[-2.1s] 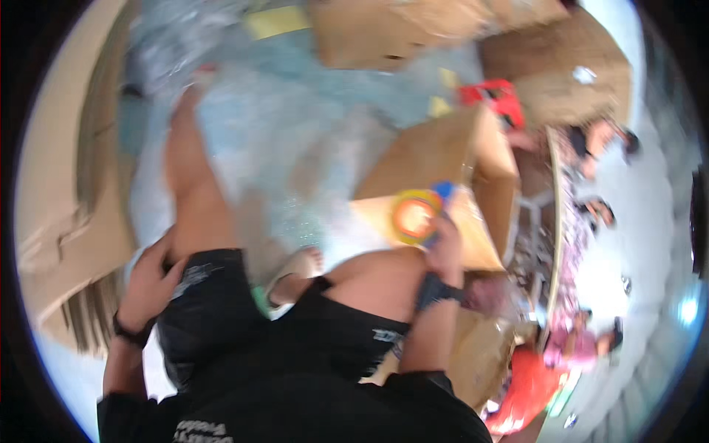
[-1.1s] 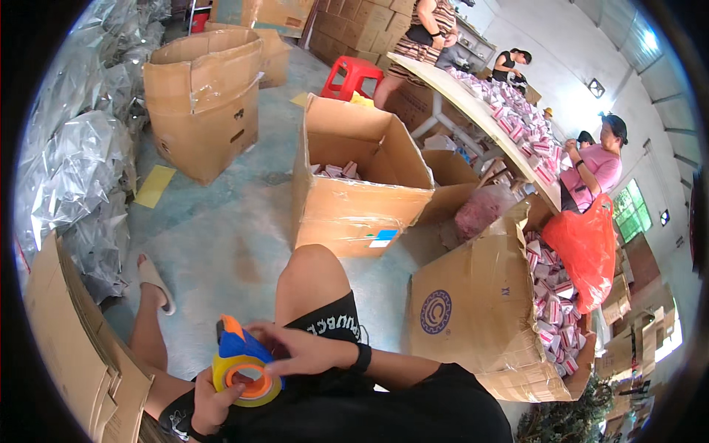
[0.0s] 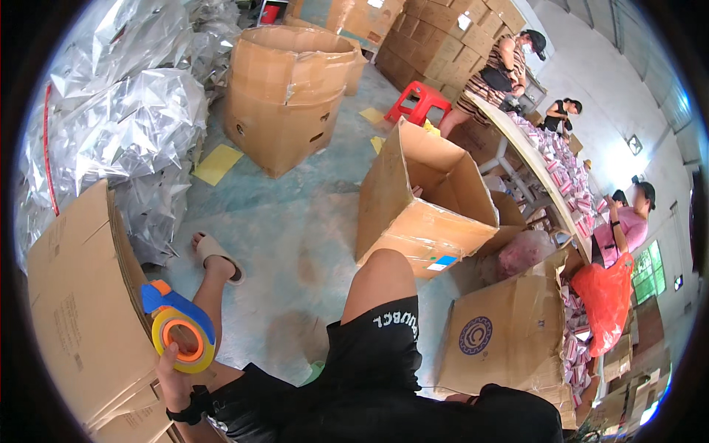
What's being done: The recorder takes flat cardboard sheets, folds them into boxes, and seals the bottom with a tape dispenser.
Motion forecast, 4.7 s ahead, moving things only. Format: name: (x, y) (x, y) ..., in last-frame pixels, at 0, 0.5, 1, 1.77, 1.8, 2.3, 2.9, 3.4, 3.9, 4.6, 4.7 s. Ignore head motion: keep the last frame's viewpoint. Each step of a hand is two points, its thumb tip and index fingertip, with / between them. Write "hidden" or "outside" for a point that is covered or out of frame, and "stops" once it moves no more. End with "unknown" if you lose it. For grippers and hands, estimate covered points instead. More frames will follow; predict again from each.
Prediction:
blue and orange tape dispenser: (179, 327) (256, 351) (329, 307) (344, 227) (346, 225) (357, 214) (372, 213) (361, 215) (354, 213) (382, 201) (388, 193)
brown cardboard carton: (83, 297) (83, 297) (83, 297) (83, 297) (83, 297) (83, 297) (77, 305) (76, 309) (48, 287) (177, 167) (254, 177)
left hand: (168, 344)/(174, 334) (253, 369)/(254, 351) (212, 329)/(162, 319) (140, 322)/(107, 307) (141, 327)/(108, 310) (133, 341)/(99, 326) (122, 367)/(104, 361) (106, 397)/(112, 405) unknown
right hand: (425, 406)/(423, 402) (377, 277)/(376, 266) (343, 314)/(322, 293) (355, 222)/(343, 217) (355, 221)/(344, 216) (369, 213)/(360, 206) (382, 215)/(372, 207) (372, 214)/(361, 206) (367, 212)/(358, 206) (393, 206)/(381, 193) (398, 200)/(390, 186)

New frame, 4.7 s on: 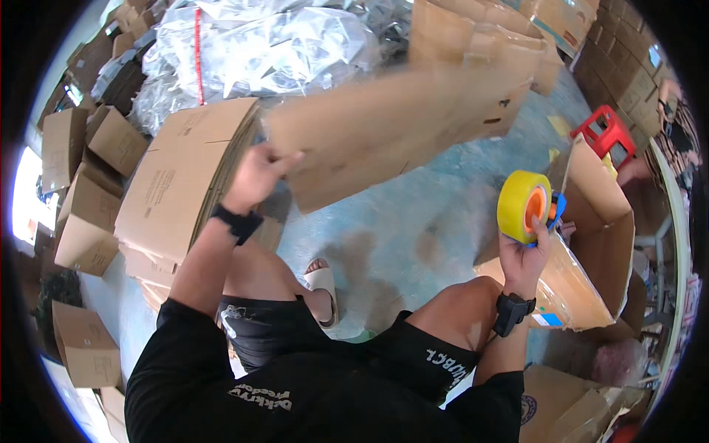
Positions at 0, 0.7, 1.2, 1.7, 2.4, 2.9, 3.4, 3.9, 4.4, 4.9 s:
blue and orange tape dispenser: (528, 206) (509, 165) (444, 200) (420, 217) (417, 240) (486, 320) (472, 344) (484, 289) (468, 284) (484, 276)
brown cardboard carton: (388, 124) (408, 151) (394, 188) (391, 194) (391, 185) (388, 212) (403, 221) (395, 217) (408, 225) (414, 222)
left hand: (300, 157)/(295, 155) (333, 140)/(333, 136) (306, 158)/(307, 141) (344, 151)/(336, 155) (334, 137)/(322, 137) (294, 131)/(294, 142) (335, 128)/(331, 126) (327, 135)/(316, 138) (380, 198)/(366, 186) (310, 243)/(344, 219)
right hand: (535, 220)/(535, 198) (507, 178)/(518, 158) (458, 216)/(458, 187) (442, 227)/(436, 208) (438, 250)/(432, 226) (503, 336)/(495, 303) (483, 365)/(477, 329) (499, 296)/(474, 266) (486, 288)/(447, 271) (506, 287)/(471, 258)

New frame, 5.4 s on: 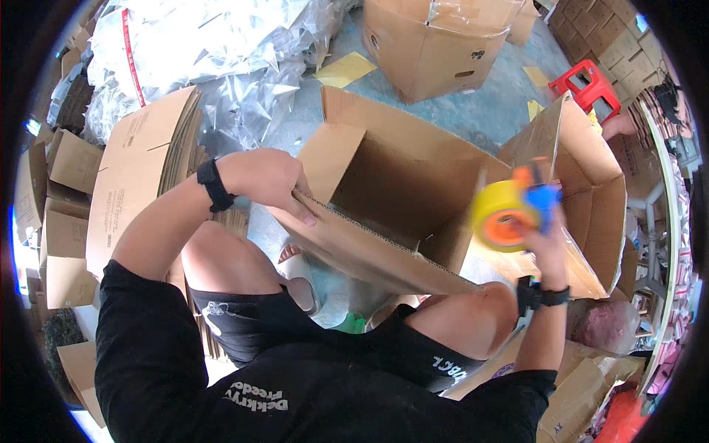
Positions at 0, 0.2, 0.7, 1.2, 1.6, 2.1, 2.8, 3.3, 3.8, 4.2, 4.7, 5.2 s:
blue and orange tape dispenser: (515, 208) (412, 225) (428, 194) (473, 190) (415, 283) (422, 271) (424, 241) (415, 232) (407, 233) (407, 238) (393, 236) (389, 238)
brown cardboard carton: (390, 199) (390, 194) (382, 197) (382, 206) (378, 215) (378, 219) (388, 233) (387, 232) (381, 226) stops
left hand: (309, 226)/(305, 204) (313, 223)/(304, 202) (326, 207)/(316, 167) (340, 197)/(299, 154) (332, 174)/(296, 132) (327, 150)/(312, 148) (343, 173)/(329, 161) (358, 201)/(340, 152) (376, 200)/(384, 206) (376, 197)/(381, 212) (366, 208)/(374, 208) (366, 219)/(375, 217)
right hand: (519, 229)/(528, 189) (425, 245)/(428, 207) (449, 214)/(452, 182) (486, 208)/(481, 178) (436, 296)/(422, 247) (439, 284)/(432, 240) (425, 267)/(448, 229) (414, 258)/(440, 222) (406, 262)/(430, 221) (409, 262)/(428, 221) (399, 261)/(419, 221) (397, 265)/(414, 224)

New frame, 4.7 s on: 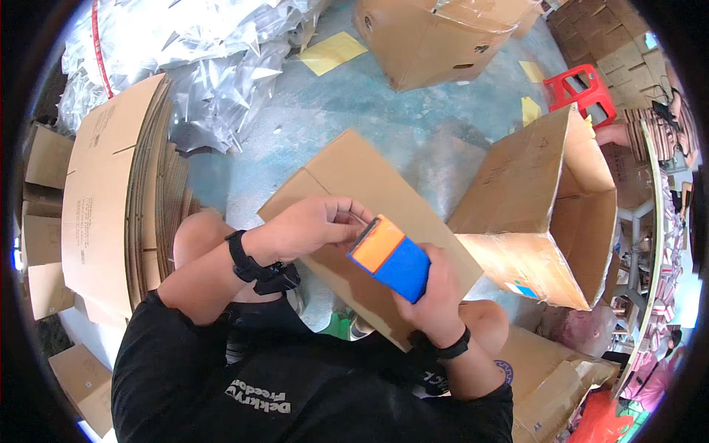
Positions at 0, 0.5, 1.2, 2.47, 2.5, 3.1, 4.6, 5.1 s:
blue and orange tape dispenser: (390, 258) (386, 260) (396, 255) (353, 219) (353, 220) (422, 272) (411, 339) (353, 301)
brown cardboard carton: (371, 227) (371, 227) (371, 227) (371, 227) (371, 227) (379, 234) (401, 222) (377, 171)
left hand: (362, 230)/(370, 227) (360, 239)/(370, 236) (368, 209)/(368, 226) (312, 166)/(309, 174) (313, 169)/(310, 177) (354, 170)/(323, 181) (409, 146)/(393, 119) (383, 222)/(393, 138)
right hand: (395, 283)/(419, 244) (392, 287)/(414, 248) (398, 283)/(423, 240) (368, 247)/(358, 198) (367, 247)/(358, 198) (439, 307)/(430, 259) (416, 338)/(415, 311) (367, 303)/(365, 277)

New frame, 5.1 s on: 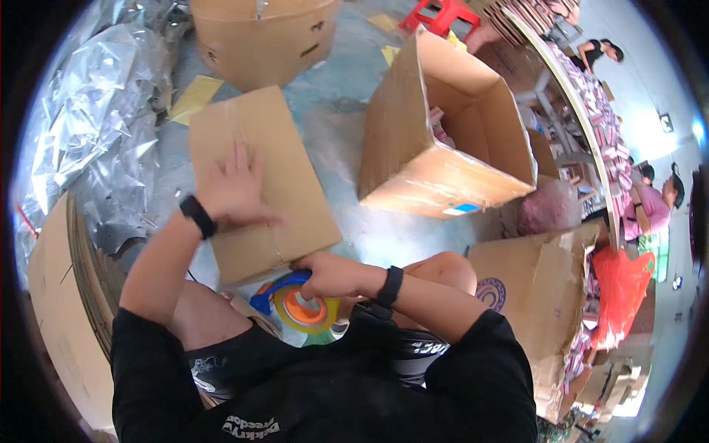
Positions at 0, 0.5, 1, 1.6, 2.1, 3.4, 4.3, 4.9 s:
blue and orange tape dispenser: (297, 300) (291, 325) (313, 286) (305, 305) (380, 256) (355, 256) (312, 268) (396, 177)
brown cardboard carton: (261, 183) (243, 196) (252, 193) (252, 193) (252, 193) (249, 200) (315, 202) (294, 187)
left hand: (280, 220)/(253, 147) (258, 289)/(254, 251) (260, 281)/(257, 250) (248, 305)/(258, 299) (184, 301)/(196, 300) (231, 263)/(218, 264) (255, 260)/(223, 224) (215, 185)/(210, 184)
right hand: (307, 295)/(296, 275) (311, 329)/(281, 305) (353, 297)/(310, 267) (340, 313)/(303, 298) (421, 260)/(378, 253) (368, 257)/(333, 242) (338, 276)/(297, 230) (410, 179)/(397, 169)

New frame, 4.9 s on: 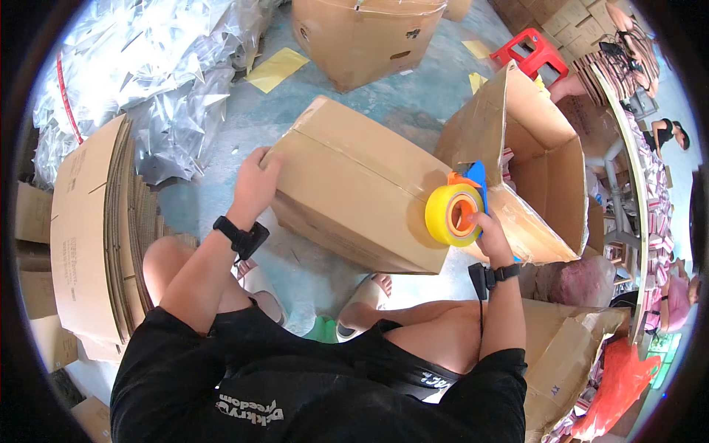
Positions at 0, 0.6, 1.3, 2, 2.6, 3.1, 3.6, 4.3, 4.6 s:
blue and orange tape dispenser: (458, 207) (393, 267) (326, 279) (411, 264) (369, 258) (281, 251) (335, 237) (391, 167) (399, 164)
brown cardboard carton: (357, 183) (339, 165) (288, 175) (288, 175) (296, 171) (269, 141) (259, 127) (290, 146) (296, 116)
left hand: (281, 153)/(276, 150) (300, 195)/(302, 163) (274, 253)/(286, 255) (200, 210)/(207, 216) (231, 191)/(244, 202) (266, 201)/(220, 176) (220, 169)/(209, 152) (209, 175)/(217, 171) (160, 144)/(174, 128)
right hand: (470, 214)/(461, 200) (418, 279)/(402, 252) (363, 298)/(319, 269) (436, 281)/(408, 256) (373, 260)/(362, 240) (283, 254)/(282, 240) (337, 238)/(335, 221) (383, 167)/(398, 161) (402, 148)/(410, 143)

